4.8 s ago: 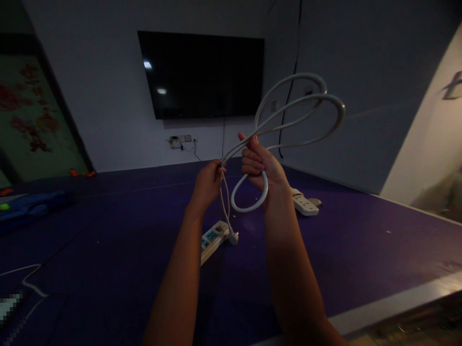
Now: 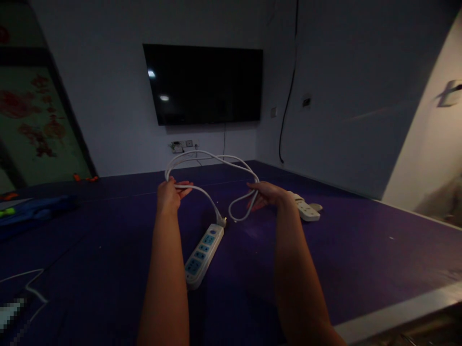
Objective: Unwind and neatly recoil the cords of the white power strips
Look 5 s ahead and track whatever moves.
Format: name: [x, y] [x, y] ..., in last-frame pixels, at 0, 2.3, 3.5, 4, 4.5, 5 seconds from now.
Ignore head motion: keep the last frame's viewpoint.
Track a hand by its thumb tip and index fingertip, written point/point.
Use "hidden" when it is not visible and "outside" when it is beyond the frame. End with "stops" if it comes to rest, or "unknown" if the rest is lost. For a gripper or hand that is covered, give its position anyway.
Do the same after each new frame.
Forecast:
white power strip with blue sockets and cord: [204, 254] [206, 235] [210, 247] stops
left hand: [174, 179]/[176, 180] [201, 180]/[198, 175] [160, 165]/[162, 169] [122, 164]/[123, 167] [108, 158]/[112, 164] [92, 161]/[96, 166]
right hand: [246, 185]/[247, 192] [221, 184]/[216, 182] [214, 202]/[217, 203] [215, 201]/[219, 204] stops

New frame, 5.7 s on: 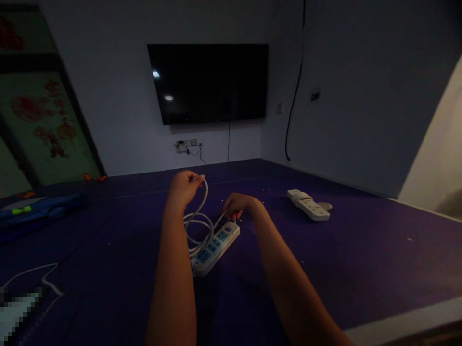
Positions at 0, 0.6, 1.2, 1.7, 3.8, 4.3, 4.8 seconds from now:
white power strip with blue sockets and cord: [217, 246] [216, 248] [219, 247] [218, 246] [107, 227] [98, 236] [98, 236]
left hand: [204, 177]/[202, 184] [218, 217]/[212, 214] [230, 232]/[218, 235] [232, 260]/[219, 232] [132, 203]/[118, 206] [217, 237]/[216, 225] [206, 231]/[207, 227]
right hand: [226, 220]/[222, 217] [227, 224]/[220, 222] [231, 207]/[229, 209] [231, 201]/[233, 207] [250, 179]/[249, 177] [287, 200]/[300, 191] [294, 201]/[297, 190]

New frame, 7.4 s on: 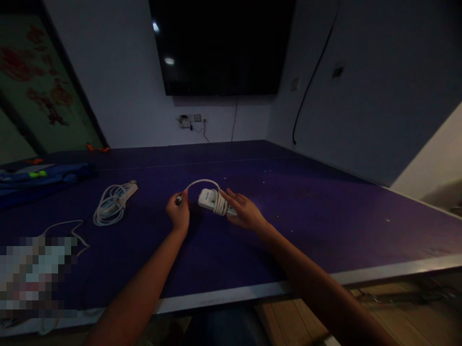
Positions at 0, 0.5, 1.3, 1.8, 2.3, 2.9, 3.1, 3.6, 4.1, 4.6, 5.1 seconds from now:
plain white power strip with cord: [220, 204] [233, 189] [232, 190] [224, 199] [227, 191] [239, 184] [234, 189] [233, 196] [236, 191] [235, 191] [227, 194]
left hand: [186, 191]/[185, 195] [191, 197]/[188, 200] [211, 208]/[205, 198] [203, 199]/[202, 200] [189, 194]/[193, 199] [202, 202]/[201, 188] [220, 213]/[219, 202] [210, 204]/[210, 203] [192, 196]/[194, 199] [204, 201]/[202, 191] [223, 215]/[212, 196]
right hand: [229, 215]/[220, 192] [234, 202]/[239, 179] [233, 204]/[238, 180] [228, 210]/[226, 186] [233, 204]/[233, 183] [239, 195]/[247, 173] [236, 199]/[240, 177] [233, 205]/[230, 182] [236, 199]/[232, 181] [235, 200]/[234, 181] [229, 207]/[233, 182]

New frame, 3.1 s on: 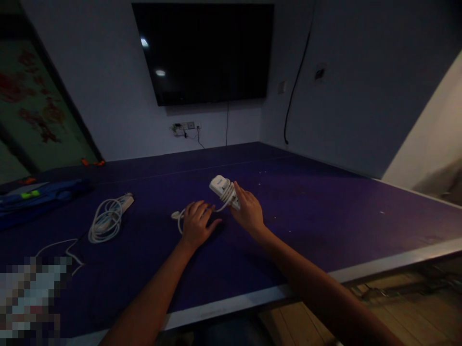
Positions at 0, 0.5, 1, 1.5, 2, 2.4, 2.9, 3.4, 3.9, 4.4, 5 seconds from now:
plain white power strip with cord: [228, 194] [227, 202] [230, 196] [229, 197] [222, 200] [220, 202] [225, 201] [231, 191] [227, 199] stops
left hand: [217, 219]/[215, 208] [206, 211]/[206, 211] [188, 205]/[190, 207] [200, 208]/[198, 199] [220, 221]/[208, 203] [215, 217]/[209, 207] [190, 203]/[189, 205] [191, 208]/[188, 201] [208, 211]/[206, 209] [188, 203]/[189, 209] [212, 214]/[206, 201]
right hand: [232, 204]/[234, 182] [230, 211]/[224, 188] [232, 204]/[226, 187] [231, 205]/[228, 187] [225, 212]/[227, 187] [223, 213]/[225, 189] [228, 210]/[220, 196] [233, 201]/[232, 187] [228, 209]/[222, 195] [228, 210]/[221, 195] [227, 207]/[224, 194]

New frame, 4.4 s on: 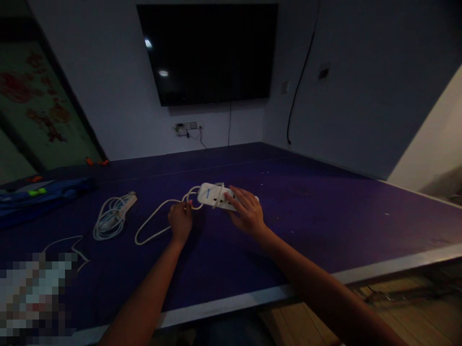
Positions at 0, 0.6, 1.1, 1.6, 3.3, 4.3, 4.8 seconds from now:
plain white power strip with cord: [227, 198] [228, 196] [233, 199] [258, 197] [273, 204] [270, 200] [267, 196]
left hand: [191, 202]/[191, 208] [214, 213]/[208, 200] [201, 204]/[199, 207] [192, 201]/[191, 209] [185, 194]/[181, 196] [170, 186]/[166, 176] [159, 141]/[161, 152]
right hand: [230, 209]/[223, 195] [230, 206]/[227, 193] [236, 207]/[226, 192] [259, 203]/[253, 186] [199, 190]/[190, 186] [204, 165]/[201, 164] [212, 151]/[210, 147]

